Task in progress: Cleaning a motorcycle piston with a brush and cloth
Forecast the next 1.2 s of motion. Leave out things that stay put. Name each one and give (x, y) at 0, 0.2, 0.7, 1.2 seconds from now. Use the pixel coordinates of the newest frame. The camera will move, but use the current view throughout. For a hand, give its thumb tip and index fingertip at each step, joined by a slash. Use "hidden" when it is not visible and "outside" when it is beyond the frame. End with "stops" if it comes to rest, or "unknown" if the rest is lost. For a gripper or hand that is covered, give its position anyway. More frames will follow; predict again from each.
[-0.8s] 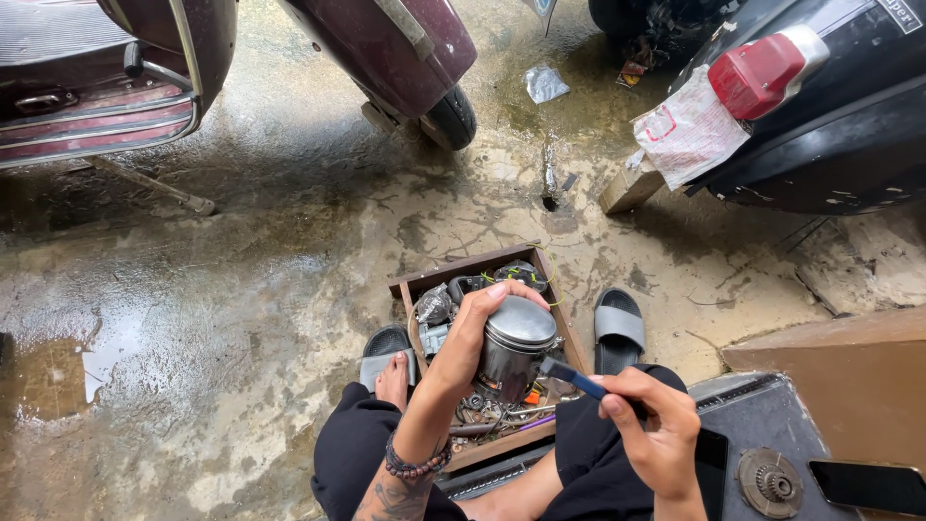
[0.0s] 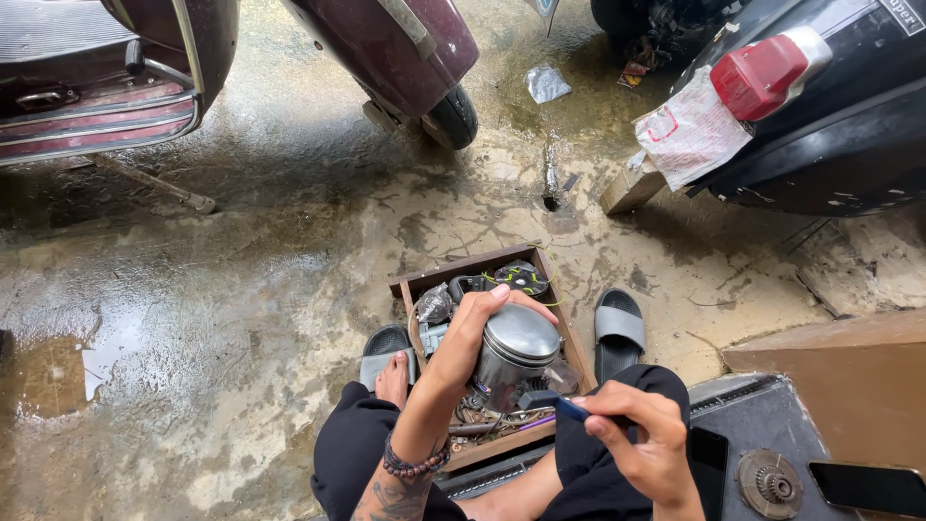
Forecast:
silver metal piston: (515, 355) (515, 351) (504, 343) (484, 310)
blue-handled brush: (563, 407) (583, 386) (566, 387) (556, 393)
left hand: (507, 287)/(553, 323) (503, 280)/(553, 316) (491, 308)/(546, 298) (435, 259)/(504, 257)
right hand: (589, 416)/(583, 407) (608, 400)/(599, 390) (589, 405)/(578, 398) (582, 410)/(569, 404)

